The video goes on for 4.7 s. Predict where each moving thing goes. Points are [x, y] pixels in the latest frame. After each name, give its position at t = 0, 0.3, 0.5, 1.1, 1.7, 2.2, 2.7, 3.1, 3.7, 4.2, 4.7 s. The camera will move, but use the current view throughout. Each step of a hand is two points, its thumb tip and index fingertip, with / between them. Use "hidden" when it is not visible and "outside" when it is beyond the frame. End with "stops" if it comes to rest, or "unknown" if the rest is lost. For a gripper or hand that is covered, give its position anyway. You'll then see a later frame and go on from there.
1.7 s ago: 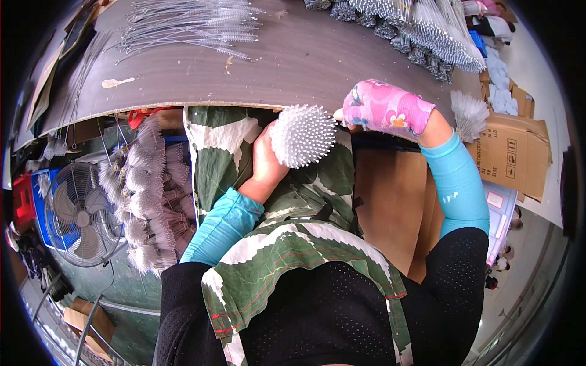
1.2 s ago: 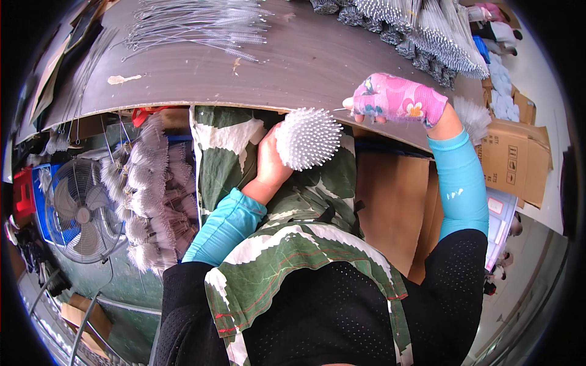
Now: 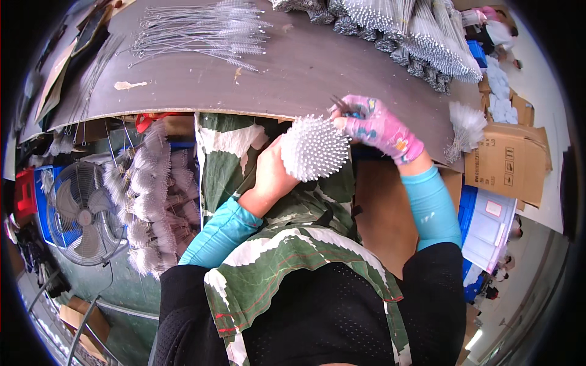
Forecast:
banded bundle of white wire-stem brushes: [315, 148] [325, 220] [322, 199] [312, 170] [296, 140] [298, 132] [295, 135] [293, 136] [290, 133] [284, 137] [284, 127]
small blue-handled thread snips: [346, 108] [355, 142] [362, 151] [349, 139] [339, 132] [345, 124] [343, 123] [358, 120] [348, 131] [333, 138] [336, 131]
left hand: [309, 158]/[303, 139] [302, 223]/[312, 181] [305, 213]/[317, 164] [303, 201]/[298, 147] [293, 138]/[294, 119] [290, 134]/[293, 120] [286, 139]/[288, 121] [285, 141]/[286, 120] [284, 143]/[285, 125] [283, 137]/[284, 118] [291, 151]/[287, 122]
right hand: [337, 119]/[335, 119] [347, 153]/[340, 152] [346, 156]/[342, 148] [344, 155]/[326, 133] [314, 145]/[320, 114] [328, 131]/[323, 106] [327, 131]/[323, 112] [347, 122]/[338, 109] [330, 145]/[329, 103] [313, 156]/[306, 122] [315, 139]/[318, 118]

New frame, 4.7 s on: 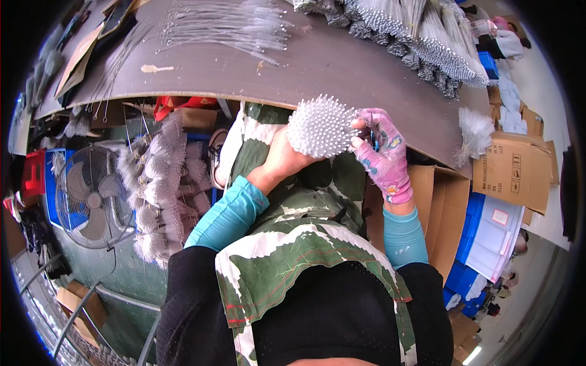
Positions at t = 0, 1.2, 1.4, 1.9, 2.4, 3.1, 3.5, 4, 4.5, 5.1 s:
banded bundle of white wire-stem brushes: [323, 127] [339, 137] [335, 139] [329, 145] [329, 138] [327, 116] [319, 108] [334, 109] [332, 136] [320, 133]
small blue-handled thread snips: [374, 135] [384, 141] [382, 133] [384, 136] [386, 139] [387, 100] [392, 90] [422, 110] [401, 124] [394, 123]
left hand: [327, 149]/[326, 123] [343, 163]/[342, 126] [332, 152]/[335, 127] [328, 145]/[332, 128] [334, 148]/[335, 124] [328, 139]/[332, 113] [329, 112]/[324, 92] [348, 117]/[343, 96] [338, 144]/[342, 124] [329, 143]/[333, 124]
right hand: [355, 140]/[359, 121] [371, 142]/[372, 125] [370, 135]/[373, 118] [383, 144]/[374, 137] [370, 144]/[371, 122] [365, 102]/[371, 94] [363, 97]/[363, 77] [397, 108]/[401, 97] [375, 128]/[382, 114] [367, 128]/[372, 115]

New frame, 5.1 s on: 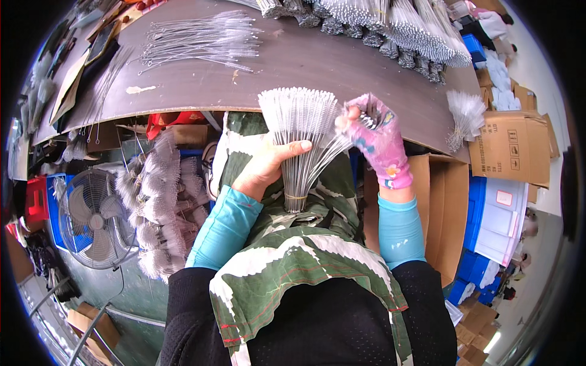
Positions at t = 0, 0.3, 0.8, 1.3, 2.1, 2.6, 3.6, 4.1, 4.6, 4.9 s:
banded bundle of white wire-stem brushes: [299, 137] [296, 136] [298, 137] [291, 134] [299, 137] [302, 137] [312, 140] [304, 147] stops
small blue-handled thread snips: [371, 114] [371, 115] [360, 106] [382, 122] [371, 109] [361, 106] stops
left hand: [309, 146]/[313, 127] [305, 143]/[308, 124] [307, 142]/[310, 124] [299, 143]/[301, 123] [307, 146]/[309, 127] [309, 146]/[310, 127] [318, 153]/[319, 132] [305, 150]/[309, 134] [308, 153]/[310, 132] [303, 151]/[310, 135]
right hand: [344, 124]/[347, 111] [338, 123]/[339, 105] [336, 116]/[335, 100] [353, 133]/[358, 122] [342, 117]/[343, 103] [331, 120]/[329, 96] [366, 45]/[351, 37] [336, 100]/[333, 98] [336, 115]/[332, 105] [341, 114]/[332, 98]

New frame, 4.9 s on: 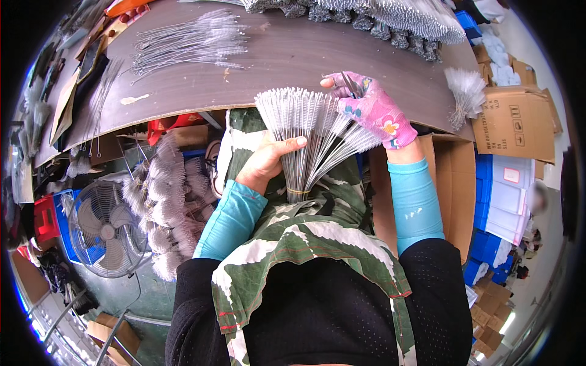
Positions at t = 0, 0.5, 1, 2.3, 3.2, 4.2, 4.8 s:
left hand: [302, 139]/[307, 123] [304, 140]/[308, 123] [304, 141]/[308, 122] [306, 141]/[306, 117] [308, 142]/[308, 122] [325, 148]/[324, 122] [313, 141]/[315, 120]
right hand: [336, 99]/[325, 84] [331, 103]/[331, 97] [328, 108]/[323, 96] [326, 112]/[312, 93] [330, 109]/[336, 105] [297, 60]/[294, 67] [334, 109]/[330, 105]

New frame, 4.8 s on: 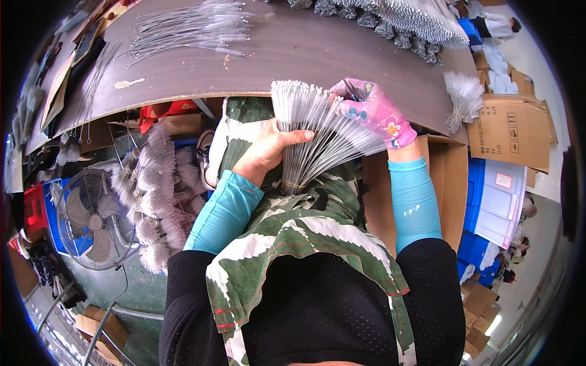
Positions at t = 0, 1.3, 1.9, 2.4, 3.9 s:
small blue-handled thread snips: [355, 92] [358, 94] [359, 93] [369, 102] [363, 99]
right hand: [336, 104]/[333, 99] [337, 113]/[343, 104] [335, 109]/[339, 100] [348, 113]/[343, 97] [339, 113]/[341, 104]

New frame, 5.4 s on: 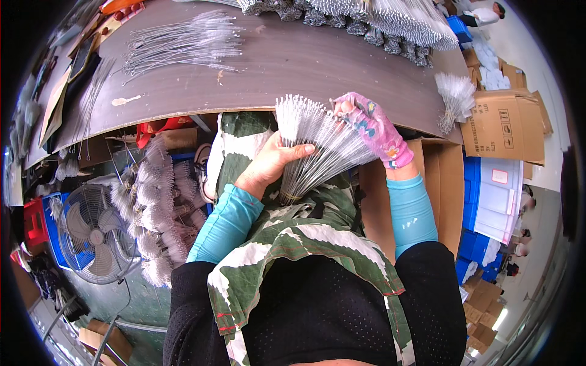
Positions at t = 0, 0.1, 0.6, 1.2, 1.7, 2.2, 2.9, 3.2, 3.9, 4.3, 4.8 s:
small blue-handled thread snips: hidden [360, 109] [361, 115] [359, 118] [352, 111] [345, 104] [349, 104] [350, 107] [363, 110] [373, 65] [336, 96]
right hand: [341, 111]/[336, 114] [338, 115]/[335, 115] [341, 128]/[337, 115] [345, 135]/[339, 116] [309, 95]/[302, 90] [330, 123]/[319, 102] [329, 124]/[329, 113] [333, 126]/[326, 110] [344, 129]/[335, 114] [351, 57]/[340, 64] [321, 119]/[311, 97]

